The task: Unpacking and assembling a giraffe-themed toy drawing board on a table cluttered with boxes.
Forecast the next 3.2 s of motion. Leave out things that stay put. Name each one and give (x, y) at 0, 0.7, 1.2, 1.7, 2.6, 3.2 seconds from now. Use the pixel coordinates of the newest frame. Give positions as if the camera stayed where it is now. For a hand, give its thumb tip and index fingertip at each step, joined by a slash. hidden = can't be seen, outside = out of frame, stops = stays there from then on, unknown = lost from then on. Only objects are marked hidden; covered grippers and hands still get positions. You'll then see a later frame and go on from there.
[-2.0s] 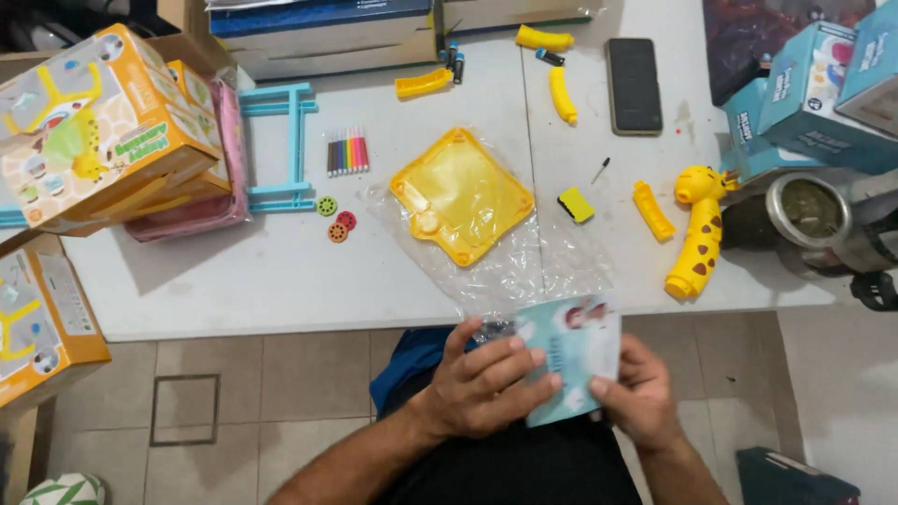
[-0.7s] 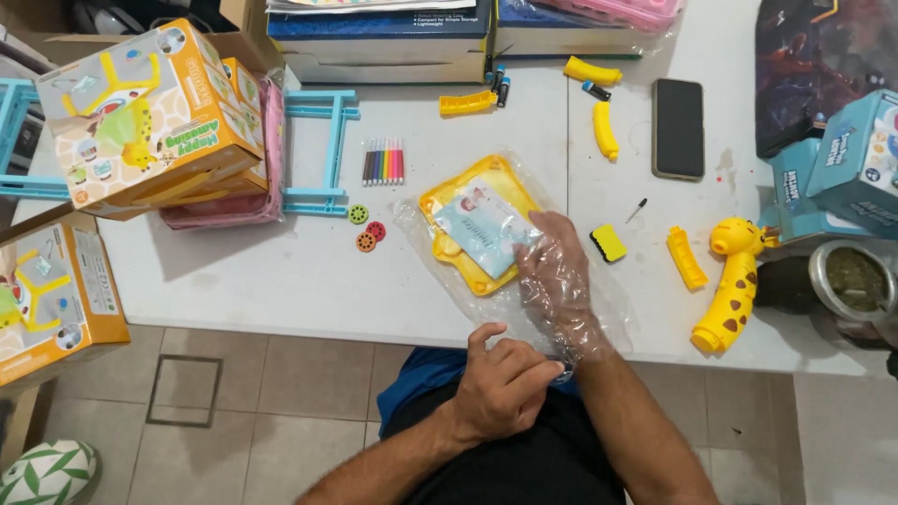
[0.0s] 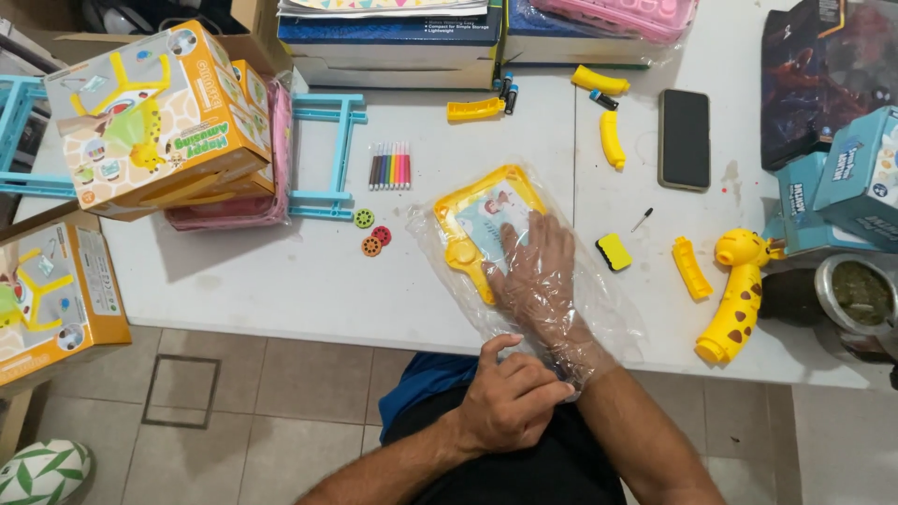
clear plastic bag: (526, 274) (524, 275) (513, 301) stops
left hand: (555, 392)/(567, 389) (563, 410)/(569, 392) (431, 279)/(420, 251) stops
right hand: (489, 262)/(508, 224) (484, 256)/(515, 222) (663, 284)/(671, 258) (659, 168)/(740, 126) (679, 201)/(708, 159) (669, 205)/(729, 126)

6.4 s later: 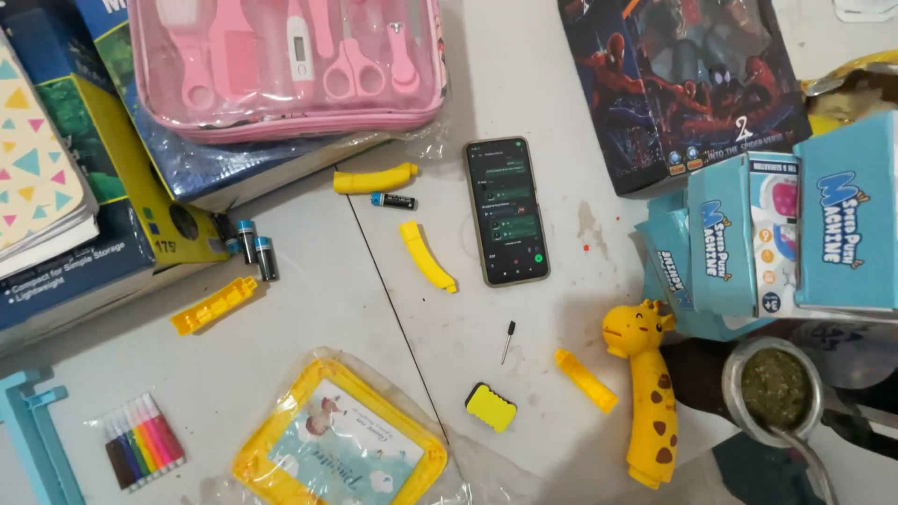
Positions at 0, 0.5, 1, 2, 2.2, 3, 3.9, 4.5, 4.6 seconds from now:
clear plastic bag: (372, 452) (372, 452) (372, 452) (372, 452) (372, 452) (372, 452) (405, 430) (402, 433) (411, 438)
yellow giraffe projector: (650, 393) (650, 393) (650, 393) (650, 393) (650, 393) (667, 413) outside outside outside
yellow curved plastic leg: (216, 306) (216, 306) (216, 306) (213, 294) (192, 313) (185, 368) stops

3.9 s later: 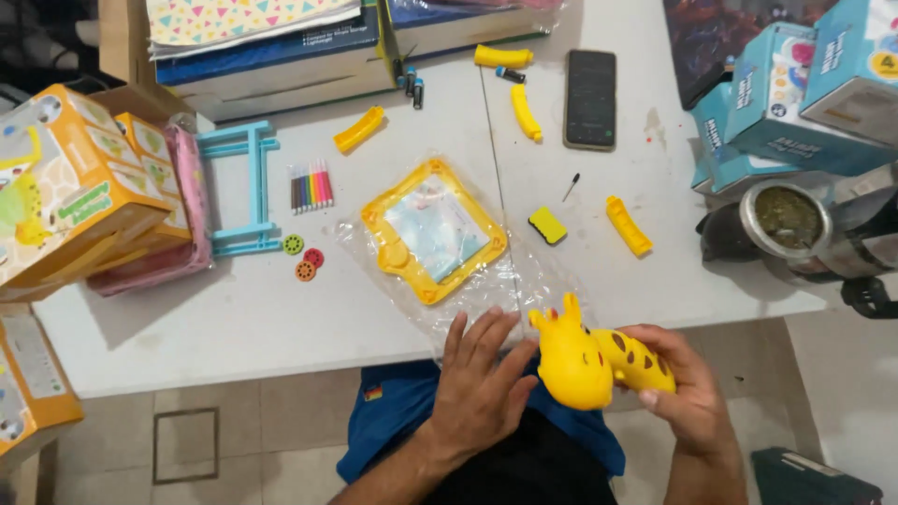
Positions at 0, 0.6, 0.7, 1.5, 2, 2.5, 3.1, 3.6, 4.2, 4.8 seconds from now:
clear plastic bag: (470, 274) (464, 287) (471, 286) (473, 289) (473, 295) (483, 276) (483, 277) (487, 276) (489, 259) (487, 265)
yellow giraffe projector: (606, 359) (589, 435) (585, 407) (422, 252) (408, 243) (437, 219) (441, 207) (434, 211) (432, 200) (432, 198)
left hand: (528, 382)/(531, 348) (483, 376)/(492, 331) (478, 368)/(486, 339) (506, 369)/(515, 365) (416, 335)/(384, 303) (404, 228)/(372, 195) (399, 150)/(399, 154) (394, 231)/(405, 166) (404, 228)/(391, 161) (407, 223)/(393, 157)
right hand: (638, 391)/(628, 336) (631, 431)/(601, 407) (623, 412)/(605, 381) (451, 298)/(464, 251) (452, 275)/(460, 228) (474, 265)/(496, 242) (491, 250)/(496, 234) (463, 242)/(474, 204) (458, 217)/(471, 182) (455, 217)/(473, 182)

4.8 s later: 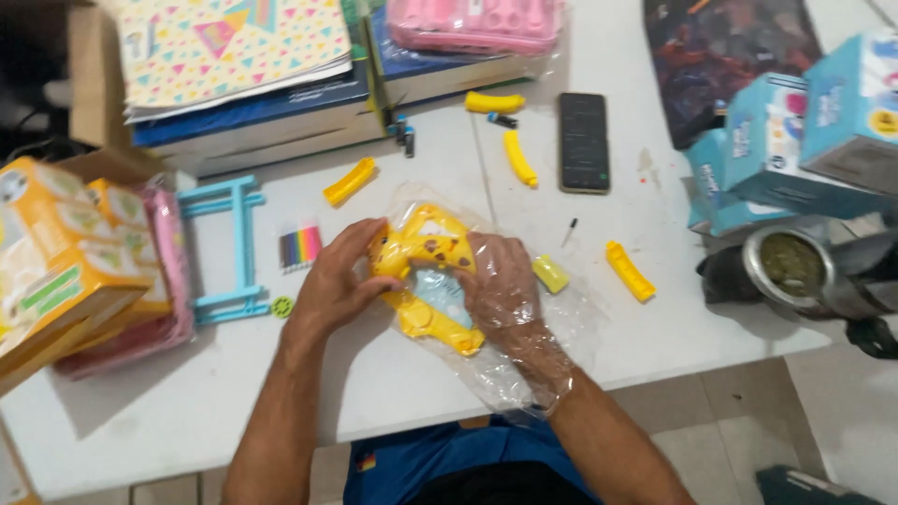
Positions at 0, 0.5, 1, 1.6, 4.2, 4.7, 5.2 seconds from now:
yellow giraffe projector: (427, 250) (433, 254) (434, 252) (436, 258) (448, 256) stops
yellow curved plastic leg: (519, 159) (519, 159) (519, 159) (519, 159) (519, 159) (519, 159) (503, 141)
left hand: (403, 284)/(385, 216) (394, 285)/(374, 218) (395, 286)/(373, 218) (367, 258)/(371, 205) unknown
right hand: (452, 269)/(468, 233) (458, 268)/(473, 242) (455, 265)/(469, 239) (456, 269)/(467, 237) (604, 185)/(612, 172) (602, 115)/(595, 108) (496, 153)/(514, 149)

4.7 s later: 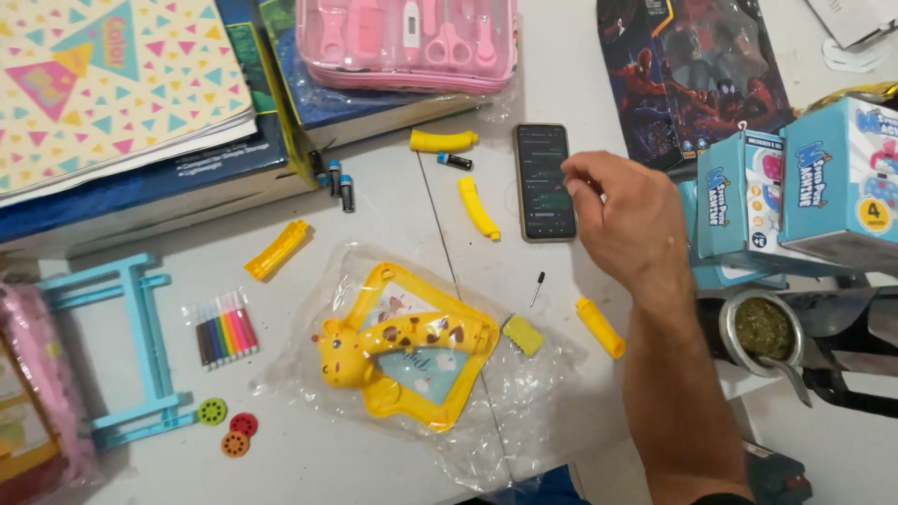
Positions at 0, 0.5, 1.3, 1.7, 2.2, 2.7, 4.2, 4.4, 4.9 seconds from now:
yellow curved plastic leg: (279, 250) (279, 250) (271, 295) (595, 476) (413, 406) (408, 405) (411, 425) stops
yellow curved plastic leg: (477, 209) (455, 191) (283, 312) (616, 484) (422, 406) (414, 400) (409, 415) stops
yellow curved plastic leg: (600, 327) (600, 327) (600, 327) (600, 327) (600, 327) (600, 327) (600, 327) (604, 336) (631, 356)
right hand: (571, 181)/(562, 173) (449, 208)/(468, 197) (298, 345)/(328, 319) (602, 495)/(600, 471) (443, 419)/(435, 396) (449, 394)/(441, 391) (513, 448)/(512, 432) (610, 410)/(623, 387) (640, 392)/(620, 358)

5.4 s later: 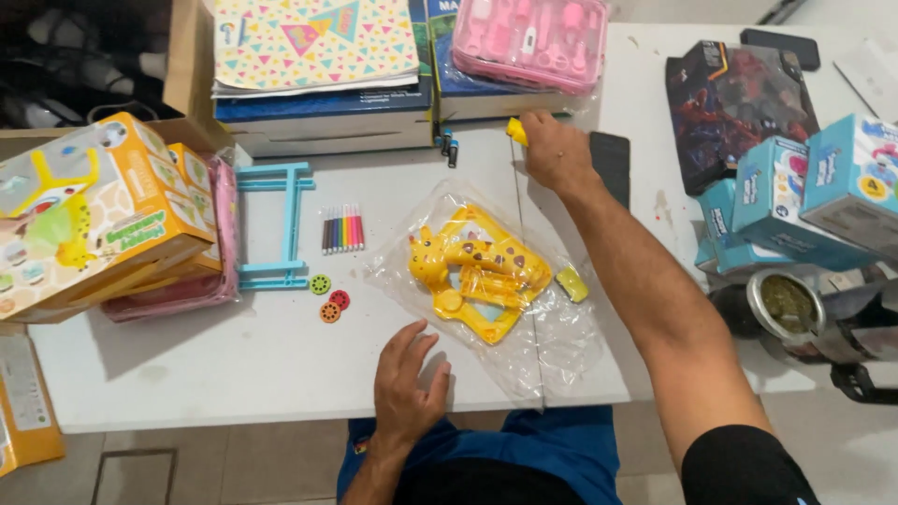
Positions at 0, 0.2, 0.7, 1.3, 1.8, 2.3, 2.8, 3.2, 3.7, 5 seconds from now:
clear plastic bag: (494, 292) (494, 292) (494, 292) (494, 292) (491, 289) (496, 268) (493, 268) (489, 267) (486, 264) (494, 272)
yellow curved plastic leg: (624, 297) (607, 289) (558, 269) (589, 443) (524, 315) (476, 216) (463, 208) (455, 205) (455, 207) (449, 211)
yellow curved plastic leg: (519, 132) (495, 130) (602, 245) (605, 447) (536, 326) (463, 204) (451, 200) (443, 199) (441, 201) (435, 205)
small colored slide discs: (330, 299) (330, 299) (330, 299) (330, 299) (330, 299) (330, 299) (330, 299) (330, 299) (330, 299) (310, 285)
left hand: (443, 362)/(435, 336) (446, 366)/(438, 339) (467, 386)/(455, 353) (571, 449)/(579, 432) (521, 403)/(518, 375) (507, 397)/(503, 357) (508, 399)/(504, 356) (509, 400)/(505, 357) (509, 401)/(505, 358) (297, 297)/(307, 285)
right hand: (523, 153)/(526, 130) (486, 147)/(502, 127) (563, 271)/(556, 228) (576, 462)/(562, 435) (539, 332)/(535, 309) (475, 239)/(490, 199) (485, 223)/(468, 209) (482, 223)/(471, 220) (473, 209)/(470, 206) (582, 364)/(581, 357)

